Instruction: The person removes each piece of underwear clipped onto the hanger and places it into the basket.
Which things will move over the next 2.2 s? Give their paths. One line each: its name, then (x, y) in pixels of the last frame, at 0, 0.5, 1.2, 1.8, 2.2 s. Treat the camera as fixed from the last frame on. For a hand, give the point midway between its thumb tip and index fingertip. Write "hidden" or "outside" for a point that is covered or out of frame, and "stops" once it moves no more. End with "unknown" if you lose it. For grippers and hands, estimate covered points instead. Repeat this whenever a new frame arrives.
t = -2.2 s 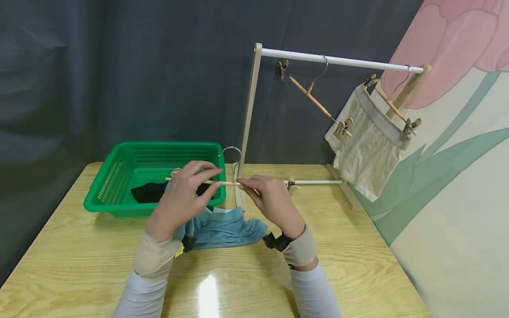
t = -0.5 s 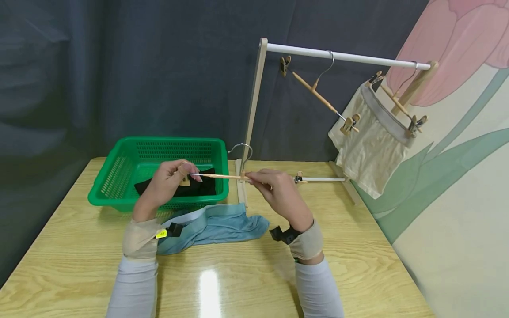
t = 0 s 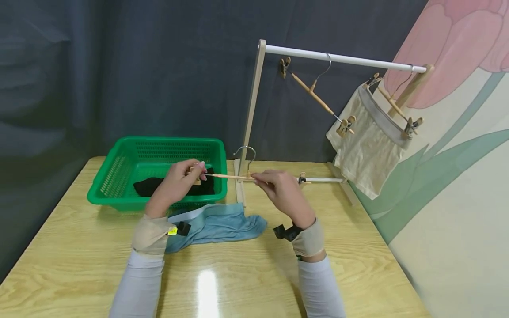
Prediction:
wooden clip hanger: (246, 178) (282, 186) (345, 173) (383, 113) (373, 92)
left hand: (211, 168) (243, 148) (251, 131) stops
right hand: (257, 179) (290, 190) (351, 174) (393, 117) (385, 101)

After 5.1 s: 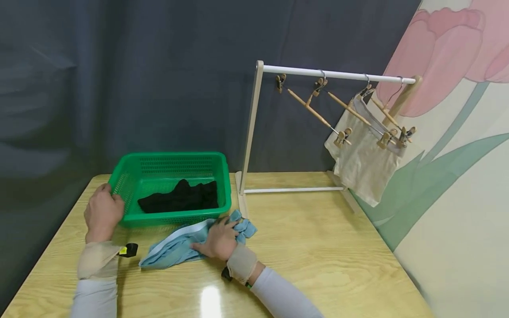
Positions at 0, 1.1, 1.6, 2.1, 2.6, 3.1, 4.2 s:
light blue underwear: (195, 242) (230, 233) (247, 194) (214, 158) (194, 188) (194, 196) (197, 196)
right hand: (212, 232) (244, 221) (257, 179) (229, 144) (201, 172) (203, 184) (219, 203)

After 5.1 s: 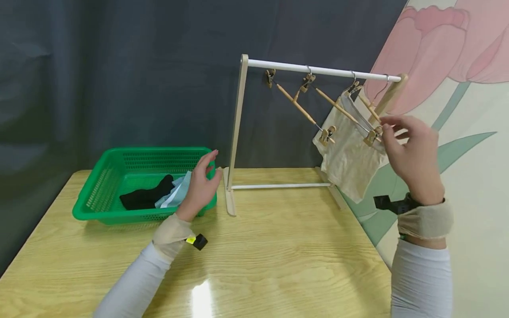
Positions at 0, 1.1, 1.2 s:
left hand: (226, 159) (241, 143) (241, 143)

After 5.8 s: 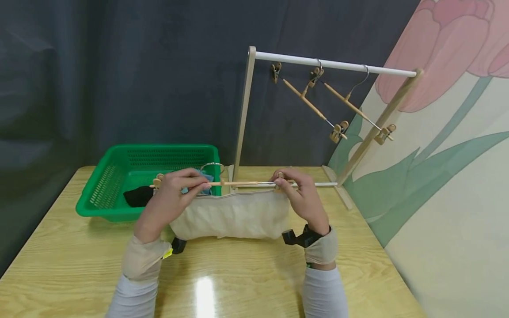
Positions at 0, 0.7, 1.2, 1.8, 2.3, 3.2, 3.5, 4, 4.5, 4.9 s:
cream underwear: (231, 216) (218, 231) (221, 233) (214, 228) (212, 229) (213, 237) stops
wooden clip hanger: (223, 184) (227, 182) (233, 188) (243, 185) (242, 184) (241, 184) (243, 184) (255, 189) (291, 190) (319, 190)
left hand: (216, 187) (220, 186) (229, 189) (198, 171) (198, 177) (194, 175) (197, 176) (216, 173) (235, 149) (243, 146)
right hand: (279, 181) (278, 171) (245, 190) (254, 187) (253, 187) (251, 186) (254, 187) (265, 192) (299, 194) (329, 194)

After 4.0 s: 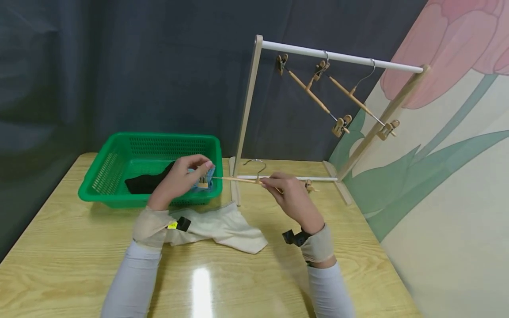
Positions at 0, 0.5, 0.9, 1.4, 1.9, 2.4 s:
wooden clip hanger: (257, 181) (292, 184) (320, 185) (371, 176) (399, 127) (400, 98)
left hand: (218, 165) (237, 142) (245, 139) (247, 141) stops
right hand: (266, 185) (300, 188) (330, 189) (380, 179) (407, 129) (407, 102)

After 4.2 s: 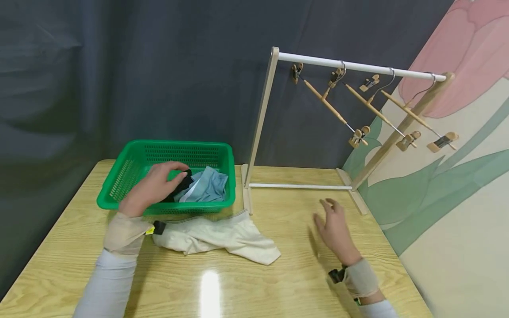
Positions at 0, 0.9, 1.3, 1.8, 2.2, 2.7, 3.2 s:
cream underwear: (216, 235) (192, 234) (184, 251) (204, 257) (206, 257) (219, 245) (218, 197)
left hand: (194, 172) (121, 172) (119, 176) (115, 178) stops
right hand: (323, 206) (216, 234) (213, 229) (221, 231) (218, 241) (225, 230) (226, 182)

